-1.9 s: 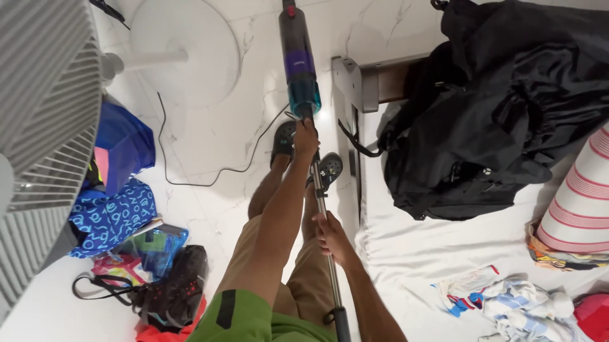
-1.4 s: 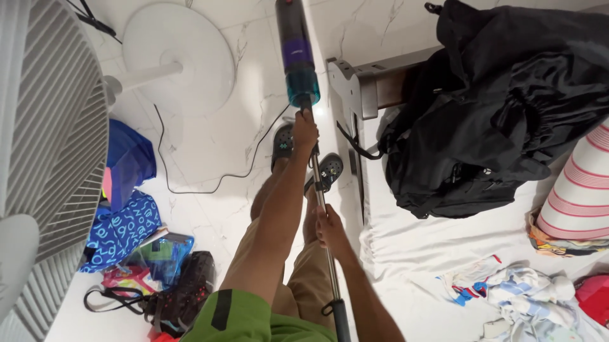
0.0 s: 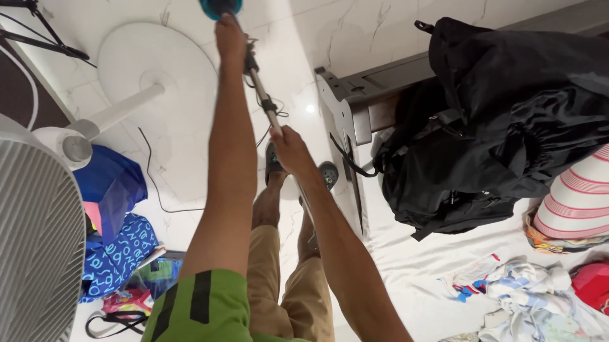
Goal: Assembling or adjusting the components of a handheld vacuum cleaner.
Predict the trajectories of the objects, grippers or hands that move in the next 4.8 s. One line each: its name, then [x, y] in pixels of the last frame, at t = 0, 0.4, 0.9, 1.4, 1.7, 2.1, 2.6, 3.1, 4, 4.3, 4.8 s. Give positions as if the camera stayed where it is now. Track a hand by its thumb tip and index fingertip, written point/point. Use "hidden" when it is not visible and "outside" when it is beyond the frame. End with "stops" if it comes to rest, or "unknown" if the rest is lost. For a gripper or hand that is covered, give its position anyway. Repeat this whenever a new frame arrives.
purple and teal stick vacuum cleaner: [224, 8] [269, 4] [264, 38] [305, 22] [242, 68] [292, 83] [294, 107] [280, 99] [210, 57] [219, 72] [310, 136]
left hand: [225, 14]/[236, 21] [270, 15]/[275, 24] [266, 51]/[269, 55] [304, 33]/[305, 45] [246, 76]/[257, 85] [294, 94]/[298, 103] [296, 120]/[300, 126] [286, 113]/[291, 122] [215, 67]/[227, 77] [227, 85]/[237, 93] [312, 151]/[309, 155]
right hand: [270, 129]/[271, 142] [291, 137]/[287, 148] [286, 163]/[283, 174] [311, 150]/[307, 162] [290, 178]/[291, 183] [303, 200]/[301, 209] [314, 224]/[312, 232] [309, 217]/[306, 221] [260, 174]/[262, 180] [266, 188]/[268, 191] [320, 253]/[320, 265]

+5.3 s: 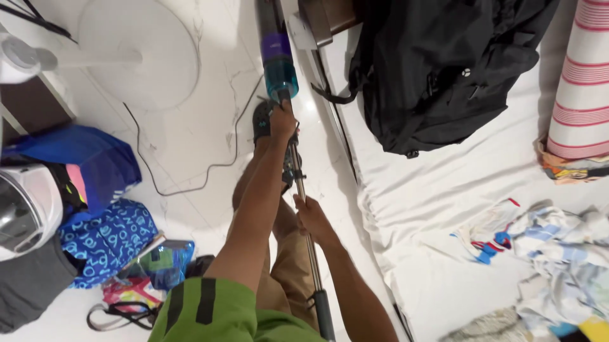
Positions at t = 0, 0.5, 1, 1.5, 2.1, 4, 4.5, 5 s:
purple and teal stick vacuum cleaner: [281, 82] [278, 37] outside outside outside outside outside outside
black backpack with gray zipper: hidden hidden hidden hidden outside hidden hidden [603, 27]
left hand: [285, 97]/[288, 109] [276, 53]/[278, 67] outside outside outside outside outside outside
right hand: [295, 195]/[297, 208] [274, 152]/[272, 167] [211, 51]/[204, 47] outside outside unknown

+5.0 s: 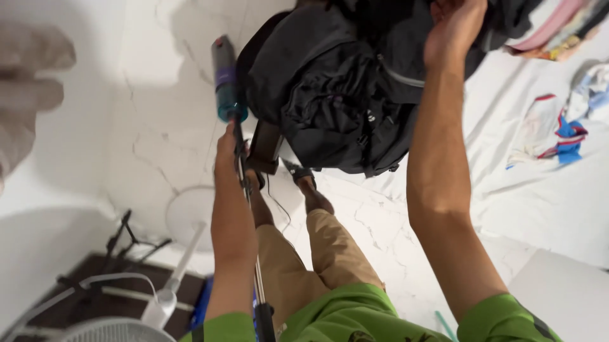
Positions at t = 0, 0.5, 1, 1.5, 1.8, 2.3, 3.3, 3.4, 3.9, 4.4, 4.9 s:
purple and teal stick vacuum cleaner: [231, 106] [221, 110] [190, 88] [163, 44] [163, 54] [211, 74] [229, 126] [228, 129] [245, 129] [243, 125] [242, 105]
large black backpack: [324, 95] [324, 95] [324, 95] [324, 95] [324, 95] [324, 95] [360, 84] [360, 87] [347, 95] [375, 90] [372, 84]
black backpack with gray zipper: [442, 33] [429, 35] stops
left hand: [229, 118]/[241, 134] [221, 120]/[236, 133] [198, 104]/[215, 117] [175, 64]/[192, 80] [175, 73]/[193, 88] [211, 91]/[222, 110] [227, 144]/[231, 148] [227, 148]/[230, 151] [241, 149]/[238, 155] [240, 145]/[236, 152] [238, 125]/[237, 132]
right hand: outside [263, 197]/[269, 168] [234, 202]/[222, 200] [204, 165]/[199, 164] [208, 166]/[207, 177] [218, 214]/[210, 212] [293, 89]/[305, 72] [293, 89]/[306, 73] [260, 115]/[260, 106] [306, 54]/[331, 40] [287, 75]/[303, 46]

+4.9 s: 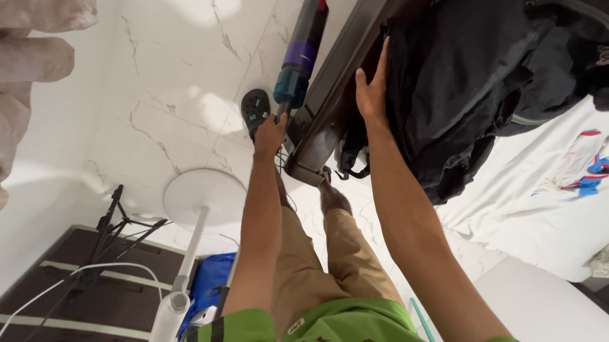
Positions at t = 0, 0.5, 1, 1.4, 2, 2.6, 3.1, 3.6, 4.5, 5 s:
purple and teal stick vacuum cleaner: [290, 89] [302, 80] [270, 136] [261, 171] [259, 156] [254, 164] [259, 156] [263, 152] [253, 98] outside
left hand: [284, 114]/[276, 119] [292, 104]/[284, 113] [266, 162]/[266, 167] [259, 195]/[261, 198] [251, 180]/[248, 186] [249, 175]/[248, 183] [257, 171]/[259, 182] [259, 176]/[258, 179] [256, 121]/[261, 135] [258, 3]/[267, 31]
right hand: [358, 69]/[389, 38] [352, 74]/[385, 42] [349, 72]/[383, 38] [350, 70]/[382, 37] [350, 70]/[383, 38] [348, 70]/[382, 37] [348, 68]/[381, 35] [348, 70]/[382, 35] [301, 131]/[299, 132] [276, 111]/[270, 100]

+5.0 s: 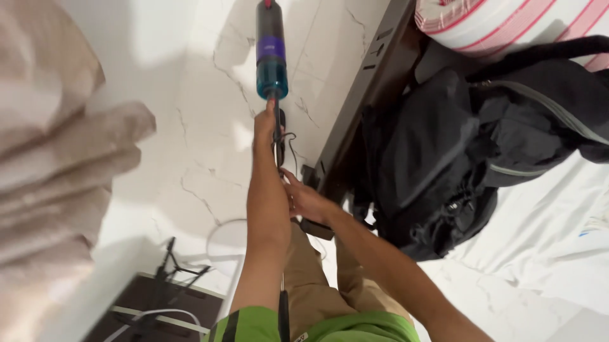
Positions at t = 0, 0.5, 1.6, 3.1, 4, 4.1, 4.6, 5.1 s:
purple and teal stick vacuum cleaner: [272, 82] outside [316, 9] outside outside outside outside outside
left hand: [269, 100]/[279, 116] [235, 12]/[247, 36] [303, 31]/[300, 55] outside outside outside outside outside
right hand: [281, 188]/[280, 175] [245, 129]/[252, 113] [278, 164]/[285, 154] outside outside outside outside outside

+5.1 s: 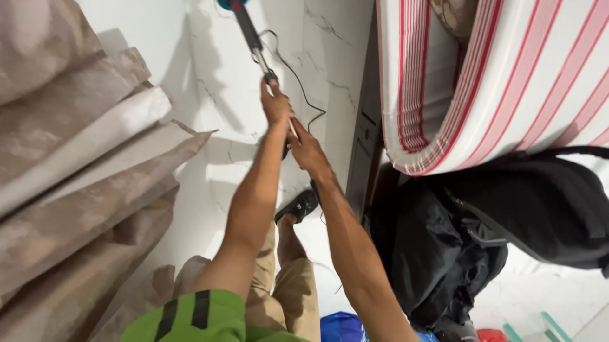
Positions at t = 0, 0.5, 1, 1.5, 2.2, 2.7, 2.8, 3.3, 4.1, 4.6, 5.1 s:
purple and teal stick vacuum cleaner: [236, 6] [255, 40] [299, 117] [231, 100] [236, 116] [272, 88] [296, 84] [311, 95] [296, 181] [284, 184] [277, 192]
left hand: [273, 80]/[270, 74] [280, 124]/[278, 116] [316, 186]/[314, 176] [258, 157]/[263, 152] [281, 178]/[276, 173] [296, 162]/[288, 153] [305, 163]/[299, 153] [307, 187]/[298, 174] [301, 261]/[295, 255] [297, 266]/[294, 257] [293, 265]/[289, 263]
right hand: [289, 132]/[293, 115] [287, 175]/[290, 167] [324, 255]/[330, 236] [272, 227]/[275, 209] [299, 248]/[303, 229] [298, 231]/[302, 220] [301, 232]/[305, 222] [289, 247]/[293, 247] [292, 307]/[297, 304] [294, 308]/[296, 305] [299, 308]/[300, 311]

